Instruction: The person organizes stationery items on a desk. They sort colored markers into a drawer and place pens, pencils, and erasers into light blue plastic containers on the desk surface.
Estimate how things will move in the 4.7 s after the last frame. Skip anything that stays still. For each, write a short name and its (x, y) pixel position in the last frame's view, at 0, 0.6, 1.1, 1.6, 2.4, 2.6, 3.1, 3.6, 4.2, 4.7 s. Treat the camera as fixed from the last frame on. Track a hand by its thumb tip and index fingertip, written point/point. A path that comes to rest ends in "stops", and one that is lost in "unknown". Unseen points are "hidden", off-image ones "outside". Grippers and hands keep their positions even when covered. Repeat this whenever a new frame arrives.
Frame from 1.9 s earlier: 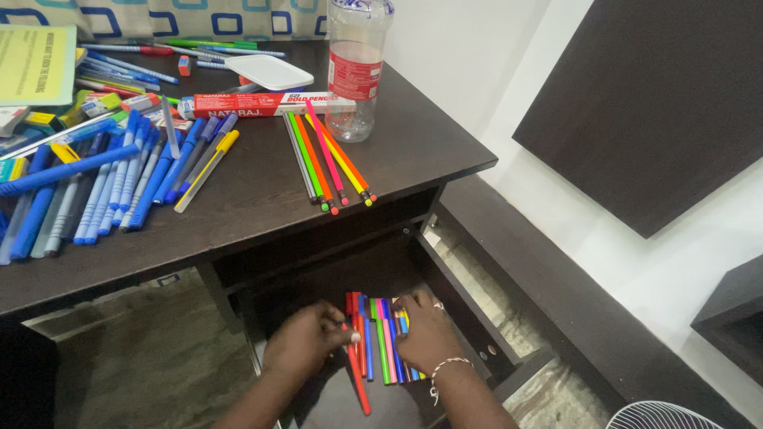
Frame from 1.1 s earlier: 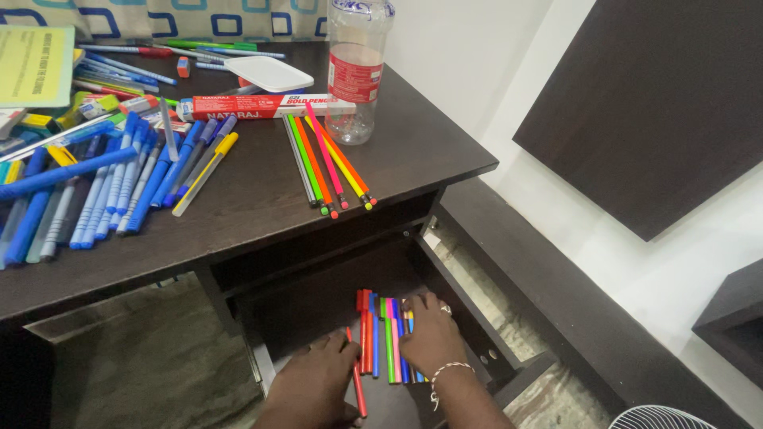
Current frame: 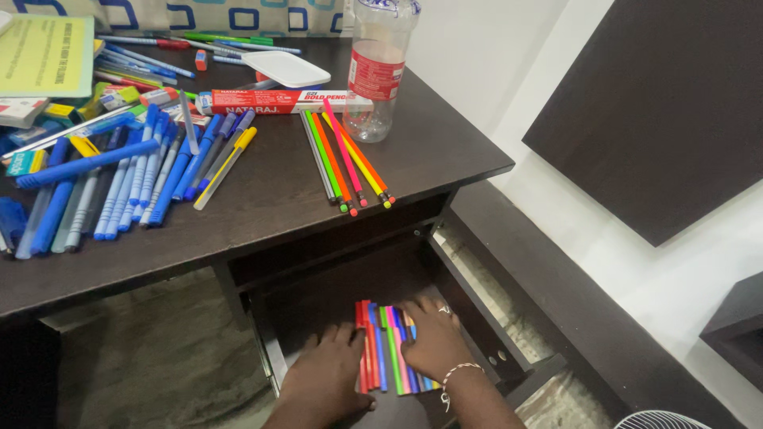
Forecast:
bunch of colored markers: (391, 348) (388, 329) (388, 323) (379, 314) (376, 311) (376, 311) (376, 311) (373, 312) (373, 312) (366, 317)
orange-red marker: (362, 369) (363, 311) (379, 328) (389, 328) (397, 341) (398, 349) stops
left hand: (371, 412)/(358, 331) (338, 354)/(344, 334) (344, 349)/(352, 327) (345, 357)/(357, 337) (358, 371)/(360, 364) (358, 374)/(360, 364) (358, 373)/(361, 374) (355, 376)/(357, 374) (353, 374)/(356, 373) (350, 377)/(352, 367)
right hand: (410, 347)/(400, 305) (422, 325)/(412, 291) (436, 324)/(431, 303) (425, 333)/(425, 312) (437, 320)/(430, 312) (438, 319)/(431, 310) (432, 317)/(430, 308) (418, 325)/(421, 322) stops

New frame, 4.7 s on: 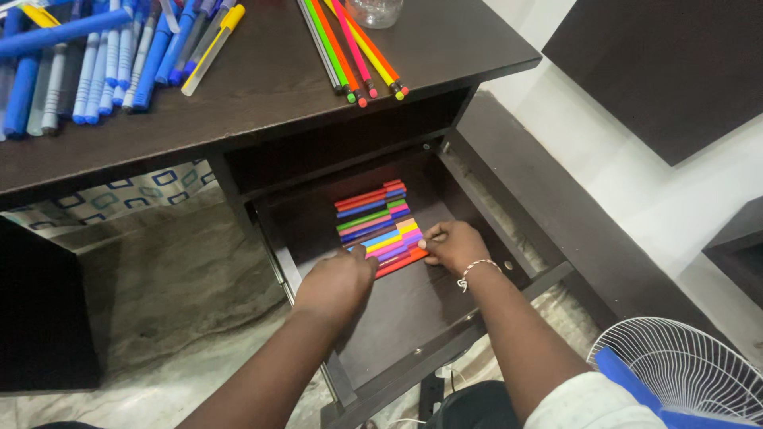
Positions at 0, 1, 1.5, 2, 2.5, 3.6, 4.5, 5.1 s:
bunch of colored markers: (378, 224) (385, 233) (361, 240) stops
orange-red marker: (402, 261) (386, 287) (386, 287) hidden hidden hidden hidden hidden
left hand: (362, 277)/(363, 270) (381, 268)/(368, 248) (139, 99)/(106, 46) (80, 41)/outside (112, 61)/outside (162, 63)/(163, 40) (180, 87)/(144, 36) (143, 63)/(111, 22)
right hand: (421, 243)/(424, 241) (401, 241)/(405, 234) (198, 110)/(188, 58) (137, 67)/outside (161, 58)/(186, 18) outside outside outside

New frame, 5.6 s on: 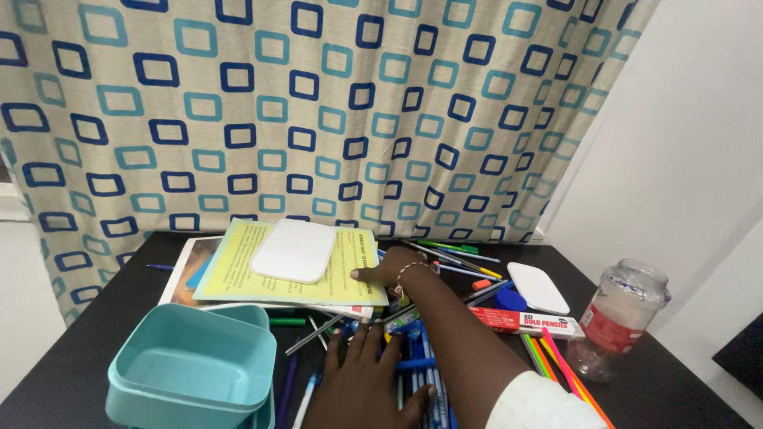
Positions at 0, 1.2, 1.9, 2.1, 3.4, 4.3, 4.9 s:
stack of papers with yellow top sheet: (294, 265) (287, 208) (279, 269) stops
large white lid: (293, 250) (209, 221) hidden hidden hidden hidden hidden
left hand: (423, 393)/(389, 334) (429, 394)/(390, 339) (430, 384)/(386, 325) (429, 383)/(387, 326) (417, 395)/(403, 367) (434, 351)/(429, 339) (470, 333)/(436, 316)
right hand: (353, 278)/(386, 279) (347, 179)/(340, 184) (367, 268)/(376, 253) (423, 296)/(428, 281) (499, 392)/(494, 374) (508, 366)/(503, 359) (509, 359)/(509, 361)

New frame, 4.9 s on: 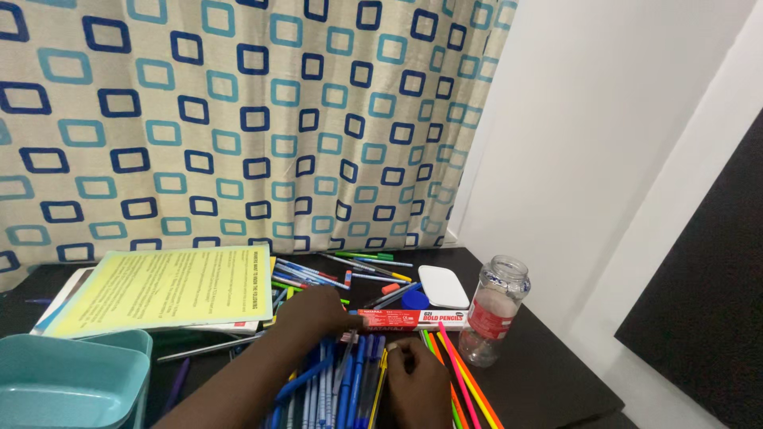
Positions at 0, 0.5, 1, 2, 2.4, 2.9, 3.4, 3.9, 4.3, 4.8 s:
small light blue container: (66, 384) (66, 384) outside outside outside outside stops
large light blue container: (129, 348) (129, 348) (129, 348) (129, 348) (129, 348) (63, 392) (72, 377) (80, 385) (86, 390) (86, 389)
left hand: (360, 327)/(332, 316) (316, 328)/(300, 321) outside outside outside outside outside outside outside outside
right hand: (392, 346)/(396, 349) (387, 340)/(391, 341) (382, 344)/(385, 345) (384, 351)/(384, 351) (389, 350)/(390, 349) (396, 347)/(395, 347) (180, 363)/(186, 334) (28, 418)/(48, 384) (37, 417)/(54, 380) (53, 391)/(55, 367)

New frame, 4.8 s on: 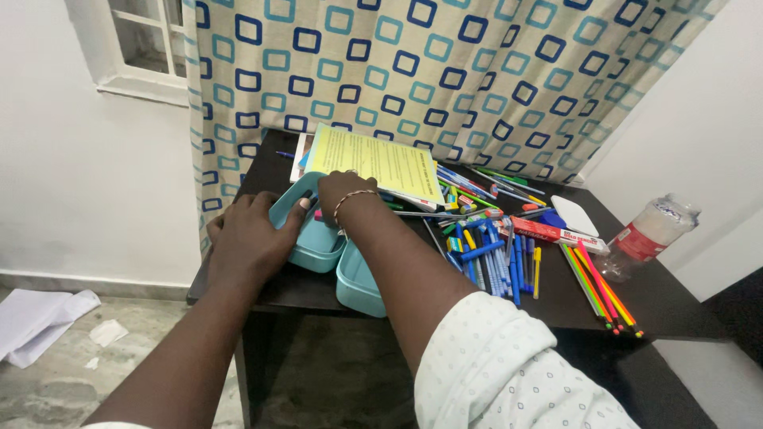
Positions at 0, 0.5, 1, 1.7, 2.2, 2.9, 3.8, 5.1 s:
pink eraser: (320, 214) (313, 211) (364, 204) (390, 261) hidden hidden (375, 270) (369, 268)
yellow-green eraser: hidden hidden (376, 198) (355, 261) stops
left hand: (304, 204)/(273, 200) (303, 201)/(273, 199) (300, 203)/(272, 204) (298, 202)/(269, 205) (296, 202)/(269, 203) (297, 203)/(268, 206) (297, 206)/(267, 208) (295, 206)/(264, 215)
right hand: (333, 211)/(327, 198) (311, 227)/(321, 200) (365, 219)/(372, 199) (387, 246)/(378, 238) (376, 269)/(370, 258) (361, 260)/(369, 236) (371, 260)/(373, 247) (450, 255)/(459, 239)

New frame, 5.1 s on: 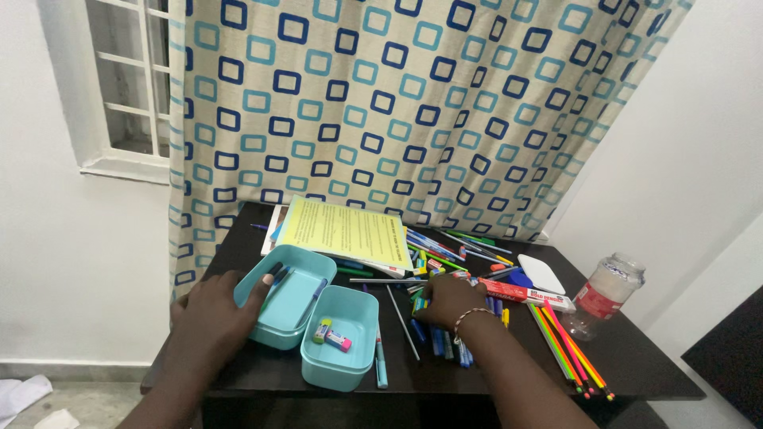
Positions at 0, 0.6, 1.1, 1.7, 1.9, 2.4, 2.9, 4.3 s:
large light blue container: (285, 294) (287, 290) (282, 294) (280, 284) (267, 290) stops
teal and yellow eraser: (420, 305) (346, 304) (337, 320) stops
left hand: (266, 279)/(237, 286) (267, 276)/(240, 280) (264, 277)/(238, 282) (295, 271)/(274, 233) (392, 261)/(387, 226) (440, 283)/(442, 274) (428, 276)/(426, 273) (369, 287)/(372, 287)
right hand: (419, 319)/(428, 302) (346, 325)/(354, 301) (380, 285)/(390, 272) (490, 307)/(500, 292) (492, 307)/(502, 292) (494, 315)/(506, 296) (494, 312)/(505, 298) (491, 313)/(498, 312)

